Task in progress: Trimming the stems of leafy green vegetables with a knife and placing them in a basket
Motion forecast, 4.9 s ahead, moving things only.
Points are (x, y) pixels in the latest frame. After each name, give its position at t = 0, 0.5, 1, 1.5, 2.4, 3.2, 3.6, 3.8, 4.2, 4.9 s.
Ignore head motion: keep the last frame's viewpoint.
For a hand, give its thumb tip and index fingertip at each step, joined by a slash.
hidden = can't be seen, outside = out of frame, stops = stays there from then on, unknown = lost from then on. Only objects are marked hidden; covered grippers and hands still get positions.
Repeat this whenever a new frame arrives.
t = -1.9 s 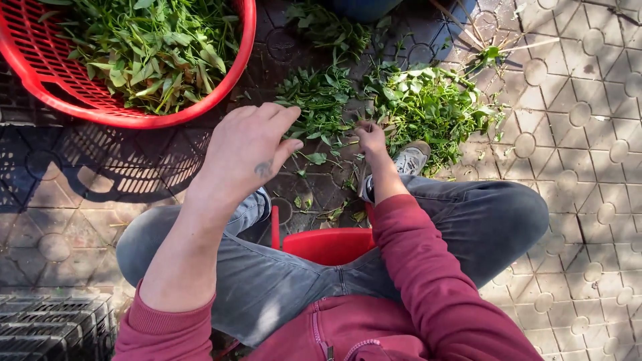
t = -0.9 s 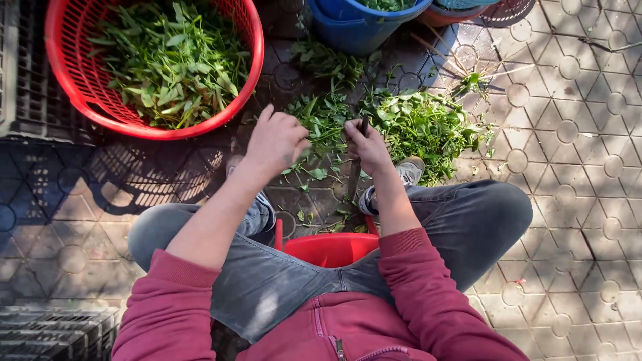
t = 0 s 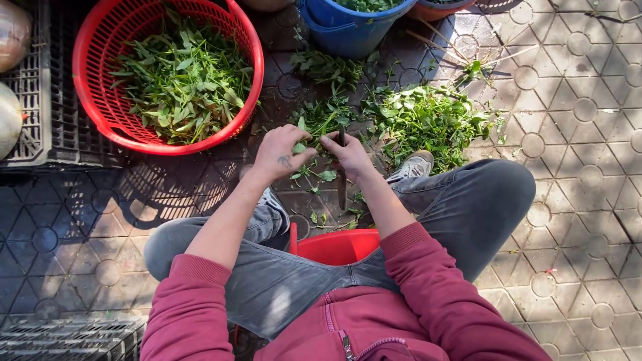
dark-handled knife: (342, 168) (351, 166) (355, 180) (361, 186) (341, 179) (363, 158) (339, 161) (340, 150) (339, 166) (355, 150)
bunch of leafy green stems: (316, 132) (308, 132) (316, 158) (166, 71) hidden hidden hidden hidden hidden hidden
leafy green sprig: hidden hidden hidden hidden hidden hidden hidden (315, 156) (316, 128) hidden
left hand: (312, 152)/(310, 141) (299, 148)/(297, 149) (311, 158)/(310, 165) (198, 102)/(164, 79) (319, 132)/(319, 131) (188, 95)/(165, 89) (243, 104)/(227, 88) (281, 114)/(266, 118) (311, 129)/(312, 128) (216, 103)/(181, 95)
right hand: (316, 139)/(321, 139) (337, 140)/(343, 145) (339, 121)/(338, 126) (356, 155)/(356, 153) (334, 129)/(329, 143) (343, 135)/(343, 135) (336, 166)/(337, 163) (318, 148)/(325, 146) (336, 109)/(323, 118) (352, 117)/(354, 126)

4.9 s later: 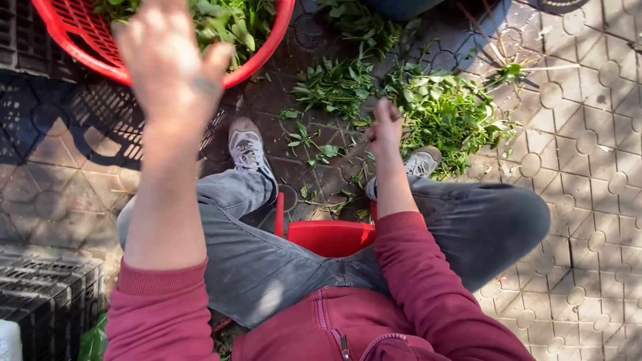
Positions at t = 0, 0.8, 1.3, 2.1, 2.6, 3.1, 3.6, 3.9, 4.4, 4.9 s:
dark-handled knife: (373, 138) (348, 152) (364, 162) (329, 151) (289, 97) (359, 130) (354, 159) (361, 160) (375, 164) (357, 157)
leafy green sprig: hidden (315, 130) (339, 95) hidden hidden hidden hidden hidden hidden hidden
bunch of leafy green stems: hidden hidden hidden hidden hidden hidden (328, 133) (323, 128) (340, 112) (337, 121)
left hand: (233, 50)/(187, 28) (303, 107)/(310, 102) (331, 102)/(327, 108) unknown
right hand: (381, 100)/(379, 110) (323, 129)/(323, 127) (392, 97)/(360, 93) (320, 152)/(328, 152) (263, 64)/(270, 36) (351, 117)/(357, 111) (337, 128)/(341, 127) (341, 133)/(343, 133) (385, 105)/(370, 114) (382, 99)/(373, 96)

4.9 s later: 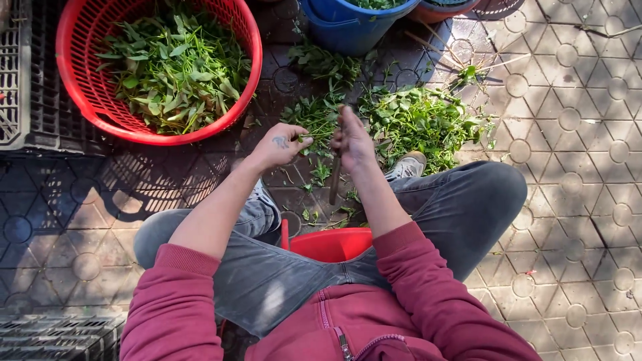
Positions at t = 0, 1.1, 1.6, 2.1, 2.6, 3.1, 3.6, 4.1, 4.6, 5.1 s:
dark-handled knife: (338, 162) (362, 148) (334, 145) (343, 143) (358, 146) (348, 151) (375, 129) (376, 117) (364, 153) (338, 137)
bunch of leafy green stems: (314, 135) (222, 62) hidden hidden hidden hidden hidden hidden hidden hidden
bunch of leafy green stems: hidden hidden hidden (314, 132) (310, 131) (308, 118) (323, 138) (300, 133) hidden hidden
left hand: (308, 138)/(311, 137) (227, 71)/(224, 74) (235, 103)/(213, 74) (258, 115)/(245, 81) (290, 131)/(291, 115) (300, 127)/(299, 133) (319, 144)/(318, 149) (309, 133)/(311, 137) (176, 65)/(132, 51) (245, 93)/(232, 70)
right hand: (345, 108)/(340, 108) (382, 111)/(379, 111) (329, 147)/(333, 144) (327, 130)/(328, 134) (341, 111)/(339, 113) (352, 103)/(332, 105) (393, 92)/(386, 108) (365, 107)/(367, 107) (364, 126)/(367, 124) (349, 143)/(339, 134)

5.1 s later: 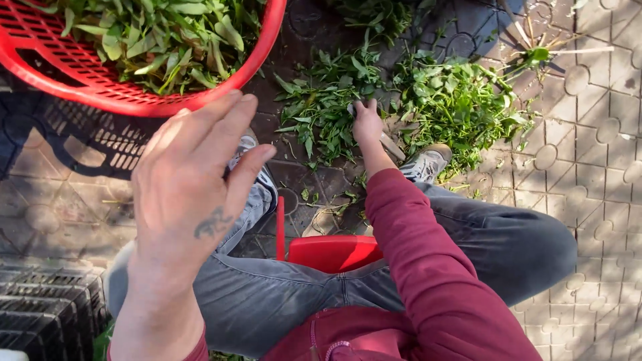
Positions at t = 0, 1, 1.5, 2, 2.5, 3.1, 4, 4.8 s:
dark-handled knife: (353, 110) (388, 164) (379, 156) hidden hidden (384, 116) (351, 99) (388, 143)
bunch of leafy green stems: hidden (332, 120) (349, 132) hidden hidden hidden hidden hidden
left hand: (270, 145)/(252, 102) (308, 128)/(307, 128) (340, 138)/(329, 140) (513, 115)/(517, 119) unknown
right hand: (365, 122)/(355, 107) (368, 129)/(372, 121) (386, 128)/(372, 102) unknown

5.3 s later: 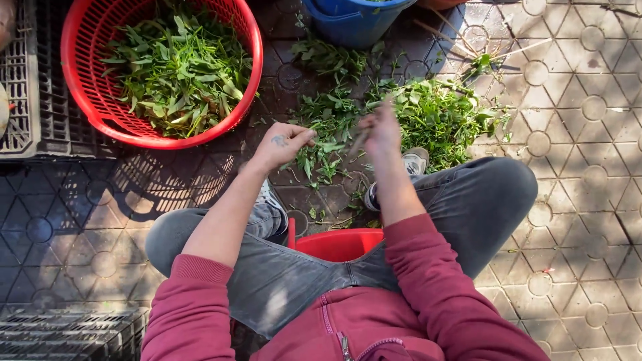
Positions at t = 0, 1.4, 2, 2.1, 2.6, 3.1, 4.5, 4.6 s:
dark-handled knife: (365, 132) (349, 143) (355, 148) (361, 155) (329, 158) (370, 114) (365, 148) (358, 145)
bunch of leafy green stems: hidden (316, 129) (328, 144) (328, 140) (305, 130) (210, 90) hidden hidden
left hand: (309, 133)/(314, 141) (267, 94)/(257, 72) (327, 130)/(324, 124) (320, 127)/(313, 124) (294, 124)/(292, 129) (193, 86)/(191, 89) (189, 87)/(162, 61) (221, 92)/(201, 67)
right hand: (386, 97)/(374, 105) (328, 124)/(333, 126) (337, 124)/(335, 131) (355, 107)/(338, 122) (317, 118)/(315, 110) (382, 97)/(360, 95) (367, 117)/(362, 119) (346, 125)/(346, 125)

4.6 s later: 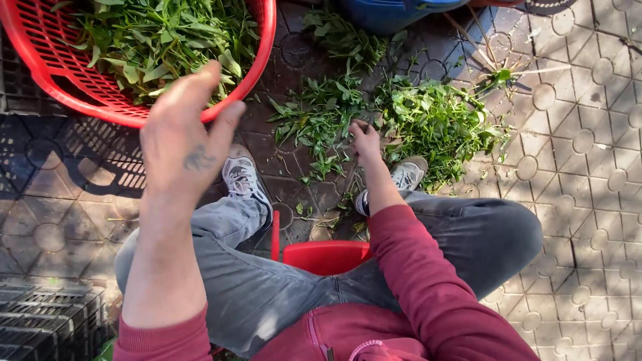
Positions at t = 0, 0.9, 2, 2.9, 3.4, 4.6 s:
dark-handled knife: (361, 148) (363, 158) (344, 162) (343, 169) (369, 156) (366, 151)
bunch of leafy green stems: hidden (336, 134) (329, 135) (316, 123) hidden hidden
left hand: (236, 100)/(214, 63) (330, 132)/(331, 121) (331, 134)/(334, 135) (319, 117)/(302, 114) (170, 54)/(93, 12) (330, 128)/(324, 125)
right hand: (353, 124)/(352, 123) (351, 119)/(348, 121) (355, 110)/(331, 107) (347, 116)/(336, 101) (373, 122)/(375, 125) (349, 123)/(345, 117)

